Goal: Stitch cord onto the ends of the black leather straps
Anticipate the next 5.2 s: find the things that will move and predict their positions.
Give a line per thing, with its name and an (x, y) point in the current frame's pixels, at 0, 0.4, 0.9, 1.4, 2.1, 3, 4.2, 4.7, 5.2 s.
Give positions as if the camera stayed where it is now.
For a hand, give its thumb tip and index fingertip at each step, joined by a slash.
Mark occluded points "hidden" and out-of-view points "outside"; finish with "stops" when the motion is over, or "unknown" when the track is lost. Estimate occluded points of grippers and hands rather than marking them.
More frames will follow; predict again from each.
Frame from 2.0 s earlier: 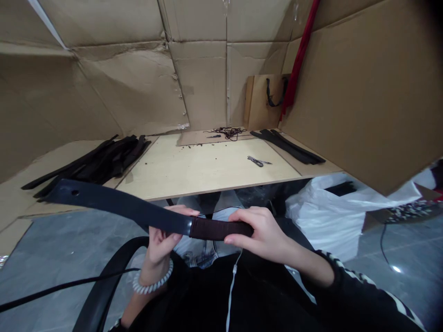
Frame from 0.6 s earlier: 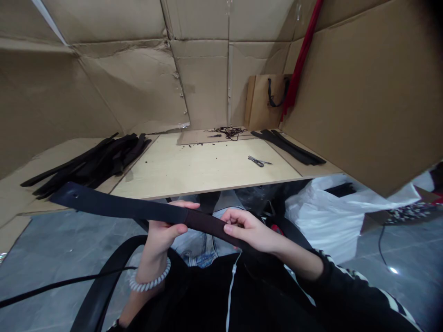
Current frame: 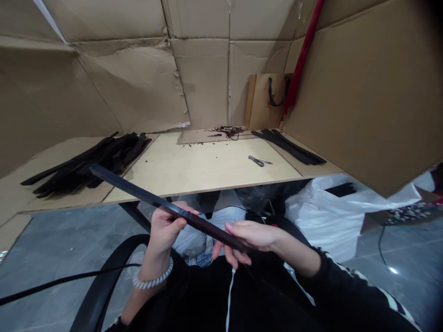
black curved strap with brown cord wrapping: (192, 219) (188, 218) (188, 208) (183, 212) (182, 206) (183, 199) (179, 207) (172, 209) (180, 213)
length of brown cord: hidden hidden hidden (178, 230) (175, 228) (180, 224) (184, 221) stops
left hand: (184, 222)/(193, 213) (181, 225)/(191, 206) (183, 210)/(188, 204) (176, 221)/(176, 203) (178, 212)/(179, 199) (175, 204)/(176, 200) (166, 206)/(171, 196) (161, 217)/(163, 197) (177, 221)/(176, 203)
right hand: (221, 224)/(215, 253) (220, 223)/(221, 235) (225, 216)/(215, 217) (222, 223)/(229, 224) (221, 230)/(227, 223) (225, 219)/(228, 222) (222, 233)/(220, 242) (221, 236)/(224, 223) (228, 231)/(220, 242)

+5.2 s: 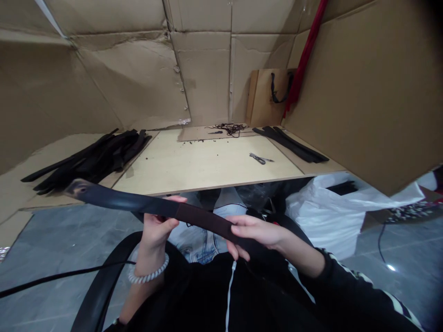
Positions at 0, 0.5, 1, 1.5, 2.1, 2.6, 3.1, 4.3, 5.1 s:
black curved strap with brown cord wrapping: (180, 211) (186, 203) (184, 213) (185, 210) (197, 204) (191, 205) (194, 212) (223, 175) (225, 172)
length of brown cord: (188, 219) (189, 217) hidden hidden (192, 219) (193, 220) hidden (212, 216) (238, 185)
left hand: (178, 219)/(176, 201) (191, 205)/(184, 197) (177, 218)/(183, 205) (185, 218)/(186, 204) (194, 209)/(187, 207) (189, 210)/(180, 206) (189, 219)/(187, 207) (216, 190)/(219, 183) (217, 167)/(225, 146)
right hand: (229, 229)/(221, 240) (226, 225)/(218, 220) (223, 238)/(223, 212) (223, 238)/(224, 214) (221, 240)/(222, 242) (223, 222)/(214, 211) (225, 233)/(220, 243) (218, 181)/(212, 168) (234, 162)/(221, 150)

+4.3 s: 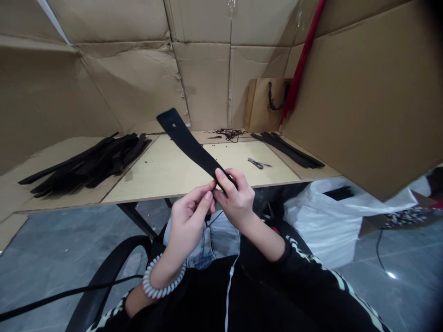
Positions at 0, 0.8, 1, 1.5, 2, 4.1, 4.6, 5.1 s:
black curved strap with brown cord wrapping: (221, 179) (224, 177) (225, 174) (216, 173) (199, 180) (191, 194) (192, 198) (192, 198)
small thread snips: (255, 163) (255, 163) (255, 163) (255, 163) (255, 163) (252, 161) (228, 187) (216, 191)
length of brown cord: (211, 219) (236, 189) (237, 187) (233, 186) (221, 207) (206, 217) (205, 222) (205, 222)
left hand: (215, 194)/(218, 187) (216, 171)/(224, 152) (222, 169)/(230, 142) (221, 173)/(228, 154) (206, 178)/(214, 174) (218, 198)/(209, 203) (221, 208)/(210, 201) (221, 202)/(208, 204)
right hand: (217, 185)/(211, 172) (233, 167)/(220, 155) (230, 163)/(216, 149) (228, 158)/(213, 160) (218, 184)/(208, 180) (247, 162)/(251, 164) (222, 186)/(227, 193) (207, 188)/(222, 197)

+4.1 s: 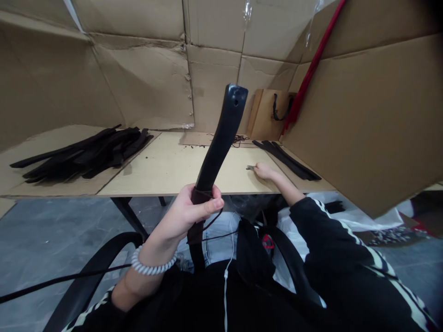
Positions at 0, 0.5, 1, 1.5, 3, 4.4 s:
small thread snips: (253, 168) (232, 191) (219, 194) (220, 194) (226, 195) (221, 197)
left hand: (228, 201)/(217, 205) (230, 211)/(218, 203) (231, 206)/(216, 206) (234, 208)/(222, 208) stops
right hand: (249, 168)/(253, 170) (234, 189)/(235, 197) (219, 190)/(229, 200) (221, 196)/(233, 212) (226, 197)/(236, 203) (224, 201)/(234, 203)

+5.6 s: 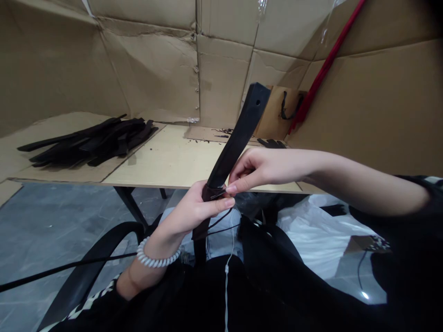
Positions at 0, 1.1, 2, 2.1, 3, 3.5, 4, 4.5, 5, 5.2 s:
black curved strap with brown cord wrapping: (211, 192) (214, 195) (213, 195) (216, 195) (199, 178) (145, 152) (114, 152) (139, 166) (144, 165) (155, 165)
small thread snips: (224, 192) (235, 191) (233, 190) (230, 195) (245, 201) (239, 206) (256, 102) (230, 139) (227, 151) (224, 156)
length of brown cord: (221, 219) (224, 221) (223, 221) (226, 221) (222, 226) (235, 230) (257, 156) (234, 160) (237, 135) (237, 135)
left hand: (239, 201)/(226, 201) (242, 205)/(230, 205) (242, 206)/(227, 204) (242, 206)/(229, 203) (225, 183)/(214, 184) (172, 149)/(164, 153) (130, 134)/(132, 146) (155, 150)/(155, 158) (161, 156)/(161, 163) (168, 156)/(169, 166)
right hand: (227, 195)/(232, 199) (238, 195)/(248, 198) (236, 195)/(243, 198) (233, 197)/(238, 201) (244, 216)/(241, 205) (228, 213)/(228, 219) (247, 104)/(246, 110) (228, 143)/(231, 144) (227, 156)/(230, 156) (226, 161)/(229, 159)

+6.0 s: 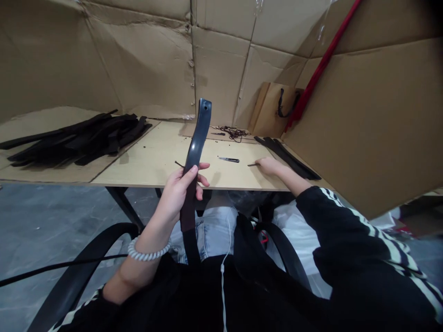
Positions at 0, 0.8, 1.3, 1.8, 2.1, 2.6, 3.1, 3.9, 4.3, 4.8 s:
black curved strap with brown cord wrapping: (190, 175) (201, 186) (203, 182) (193, 187) (199, 185) (198, 186) (200, 188) (204, 189) stops
flat metal tool: (255, 164) (260, 138) (213, 204) (231, 203) (201, 223) (206, 223) (252, 179) (254, 175) (232, 162) (212, 161)
left hand: (200, 165)/(207, 166) (202, 189)/(194, 160) (204, 192)/(200, 161) (194, 185)/(206, 187) (200, 190)/(200, 200) (192, 184)/(197, 202) (198, 188)/(206, 203) (199, 191)/(210, 203) stops
right hand: (255, 168)/(257, 165) (254, 146)/(250, 146) (206, 185)/(200, 183) (212, 190)/(210, 185) (203, 189)/(195, 187) (201, 194)/(199, 195) (233, 178)/(222, 175) (222, 177)/(226, 185) (211, 172)/(240, 135) (199, 176)/(215, 131)

